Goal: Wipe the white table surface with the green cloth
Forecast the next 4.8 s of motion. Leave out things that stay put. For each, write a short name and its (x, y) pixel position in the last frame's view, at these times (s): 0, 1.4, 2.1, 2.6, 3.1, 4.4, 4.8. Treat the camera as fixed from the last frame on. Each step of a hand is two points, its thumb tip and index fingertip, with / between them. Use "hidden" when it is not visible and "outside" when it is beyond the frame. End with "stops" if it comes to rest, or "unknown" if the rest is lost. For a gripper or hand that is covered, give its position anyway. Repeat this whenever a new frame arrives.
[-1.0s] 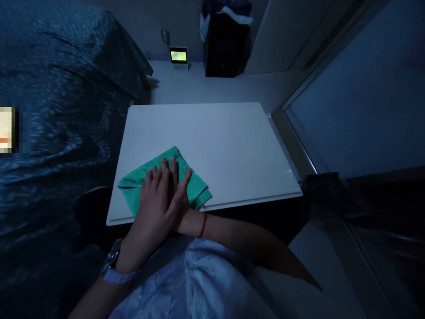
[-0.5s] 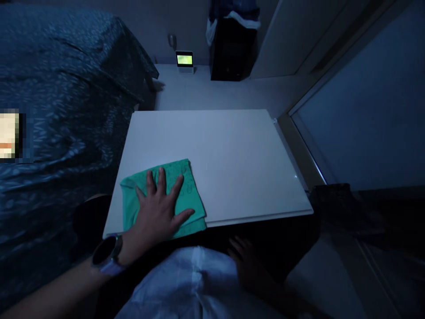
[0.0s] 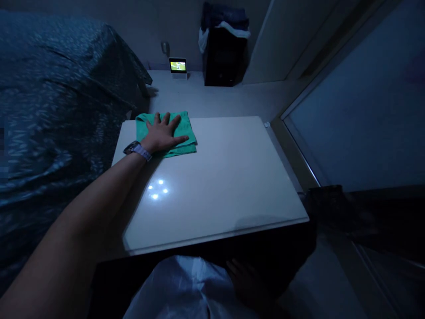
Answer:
green cloth: (166, 134) (173, 176) (187, 142) (183, 213) (196, 158) (207, 205) (216, 150)
left hand: (187, 136)/(178, 115) (200, 184)/(197, 156) (208, 148)/(205, 129) (213, 232)/(213, 193) (220, 166)/(216, 143) (236, 222)/(232, 187) (238, 156)/(233, 135)

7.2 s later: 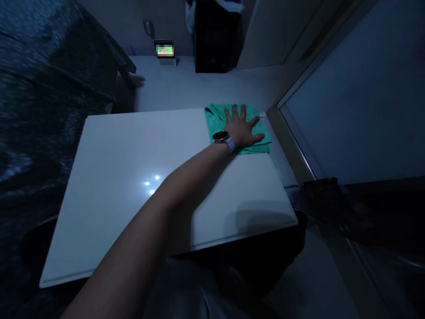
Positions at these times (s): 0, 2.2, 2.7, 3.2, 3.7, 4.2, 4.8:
green cloth: (238, 128) (108, 131) (99, 168) (87, 239) (126, 153) (134, 140) (131, 234)
left hand: (263, 137)/(257, 117) (116, 115)/(118, 107) (112, 165)/(109, 142) (129, 256)/(125, 212) (154, 155)/(152, 132) (163, 138)/(157, 120) (169, 248)/(173, 212)

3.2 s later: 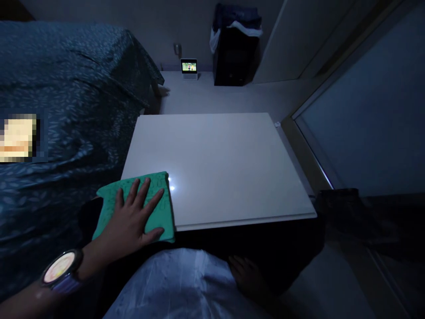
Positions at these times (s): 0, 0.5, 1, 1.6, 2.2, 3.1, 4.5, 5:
green cloth: (135, 207) (165, 145) (173, 134) (170, 207) (200, 124) (219, 197) (252, 194) (259, 128)
left hand: (165, 227)/(162, 192) (187, 147)/(186, 130) (197, 134)/(190, 120) (198, 225)/(203, 194) (221, 121)/(217, 108) (244, 214)/(250, 185) (272, 214)/(284, 194) (280, 130)/(278, 119)

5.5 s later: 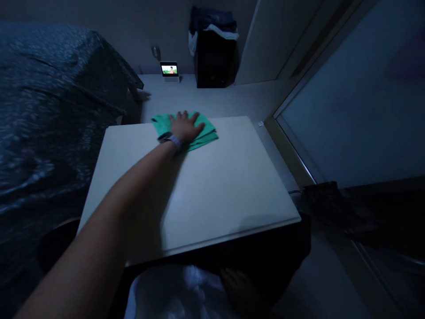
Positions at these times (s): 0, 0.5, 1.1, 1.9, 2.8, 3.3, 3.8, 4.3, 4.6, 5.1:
green cloth: (185, 130) (140, 142) (256, 160) (141, 180) (185, 184) (116, 227) (268, 193) (208, 210) (108, 240) (118, 163)
left hand: (203, 124)/(196, 114) (158, 129)/(142, 121) (279, 169)/(275, 151) (169, 170)/(156, 153) (210, 192)/(212, 169) (150, 221)/(149, 196) (295, 212)/(293, 185) (234, 243)/(237, 200) (148, 251)/(145, 216) (133, 157)/(125, 142)
right hand: (222, 300)/(218, 288) (225, 287)/(217, 279) (229, 287)/(218, 278) (224, 288)/(217, 279) (225, 289)/(219, 279) (225, 291)/(218, 282) (228, 290)/(219, 280) stops

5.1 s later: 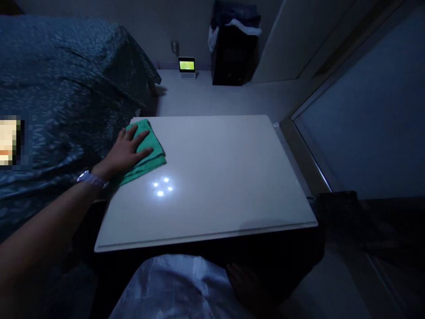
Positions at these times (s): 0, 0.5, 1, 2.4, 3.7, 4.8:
green cloth: (139, 152) (219, 126) (242, 144) (253, 160) (283, 174) (180, 193)
left hand: (155, 147)/(146, 132) (241, 125)/(233, 110) (260, 156)/(266, 140) (277, 176)/(279, 155) (317, 191)/(304, 171) (208, 200)/(204, 174)

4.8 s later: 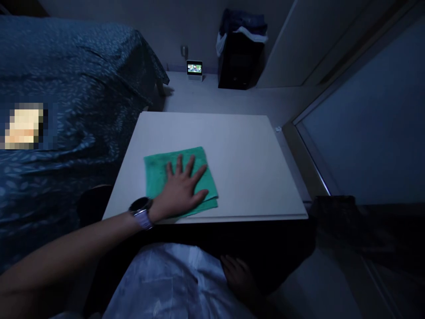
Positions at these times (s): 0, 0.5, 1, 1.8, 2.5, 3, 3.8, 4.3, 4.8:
green cloth: (181, 181) (282, 186) (209, 194) (152, 127) (263, 137) (203, 131) (238, 144) (226, 153) (150, 156)
left hand: (206, 189)/(203, 166) (311, 209)/(307, 186) (224, 232)/(240, 200) (174, 125)/(166, 114) (282, 148)/(282, 137) (221, 135)/(220, 122) (261, 152)/(251, 132) (243, 158)/(239, 140) (172, 150)/(159, 136)

